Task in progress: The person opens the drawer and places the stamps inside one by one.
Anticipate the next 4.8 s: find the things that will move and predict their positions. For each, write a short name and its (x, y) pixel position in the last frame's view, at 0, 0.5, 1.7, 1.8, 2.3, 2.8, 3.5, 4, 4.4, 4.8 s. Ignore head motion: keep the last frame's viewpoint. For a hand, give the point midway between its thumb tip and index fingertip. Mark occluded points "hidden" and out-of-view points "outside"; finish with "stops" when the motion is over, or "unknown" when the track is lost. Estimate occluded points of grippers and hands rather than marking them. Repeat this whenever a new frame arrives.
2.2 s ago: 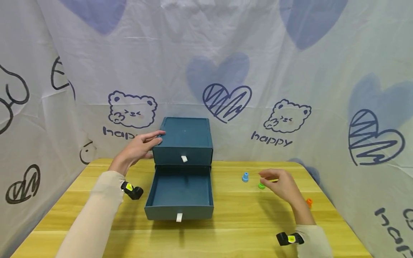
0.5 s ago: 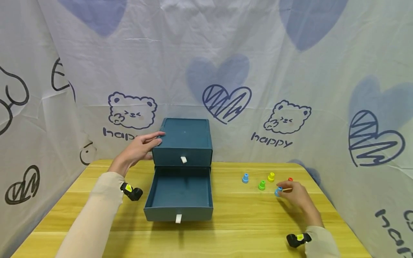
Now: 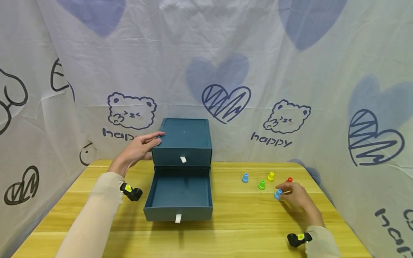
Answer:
blue stamp: (278, 194) (277, 196) (264, 190) (261, 190) (247, 184) (233, 179) (217, 176) (209, 174) (203, 174) (198, 175)
right hand: (273, 190) (273, 192) (257, 185) (255, 185) (242, 180) (229, 176) (214, 174) (206, 172) (200, 172) (196, 172)

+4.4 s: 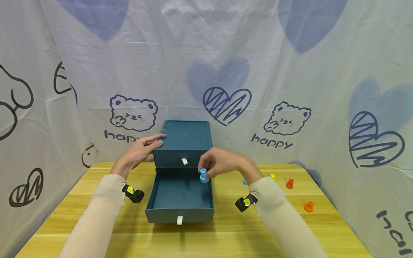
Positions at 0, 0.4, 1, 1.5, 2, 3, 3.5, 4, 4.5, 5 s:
blue stamp: (204, 176) (199, 176) (190, 176) (180, 179) (172, 183) (169, 189) (171, 199) stops
right hand: (201, 174) (197, 174) (188, 175) (180, 176) (171, 180) (168, 186) (167, 185) (171, 181) (185, 177) (208, 173)

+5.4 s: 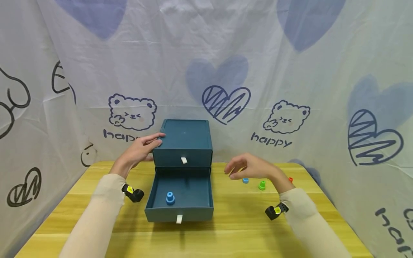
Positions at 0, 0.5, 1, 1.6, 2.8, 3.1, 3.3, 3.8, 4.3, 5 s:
green stamp: (262, 186) (262, 186) (262, 186) (262, 186) (260, 185) (260, 187) (259, 186) (257, 183) (251, 178) (240, 174)
right hand: (225, 174) (241, 177) (251, 177) (257, 179) (256, 183) (255, 184) (254, 183) (250, 179) (245, 176) (236, 173)

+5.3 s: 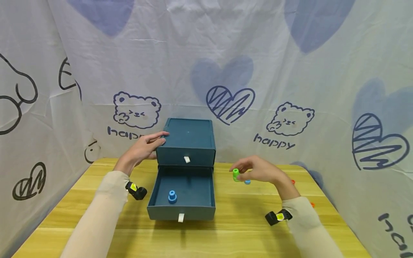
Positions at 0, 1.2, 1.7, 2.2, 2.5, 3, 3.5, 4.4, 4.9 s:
green stamp: (236, 175) (207, 174) (198, 175) (191, 176) (189, 176) (190, 181) (190, 182) (191, 193) (191, 193)
right hand: (231, 173) (204, 173) (195, 174) (189, 175) (187, 175) (188, 179) (189, 180) (199, 173) (215, 171)

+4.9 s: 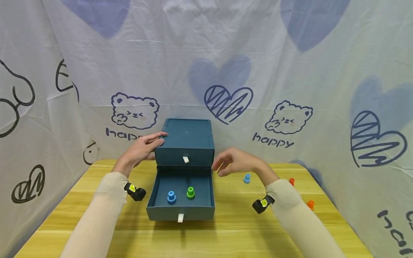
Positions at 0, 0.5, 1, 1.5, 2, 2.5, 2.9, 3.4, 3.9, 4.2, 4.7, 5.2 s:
blue stamp: (247, 178) (247, 178) (247, 178) (247, 178) (246, 178) (245, 178) (243, 173) (240, 171) (236, 169) (234, 169) (226, 171) (214, 176)
right hand: (214, 171) (233, 167) (243, 168) (244, 172) (242, 176) (242, 174) (240, 170) (236, 167) (232, 166) (229, 166) (222, 169) (210, 172)

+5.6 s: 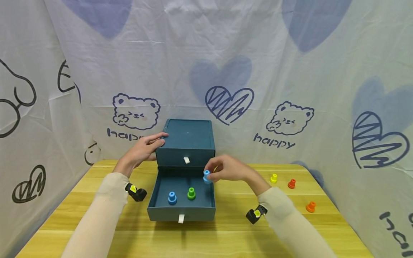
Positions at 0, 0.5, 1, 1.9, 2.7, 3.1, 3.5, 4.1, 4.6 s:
blue stamp: (207, 177) (202, 176) (198, 179) (194, 186) stops
right hand: (205, 175) (201, 174) (197, 176) (195, 177) (196, 175) (199, 177) (199, 189) (191, 211) (183, 219)

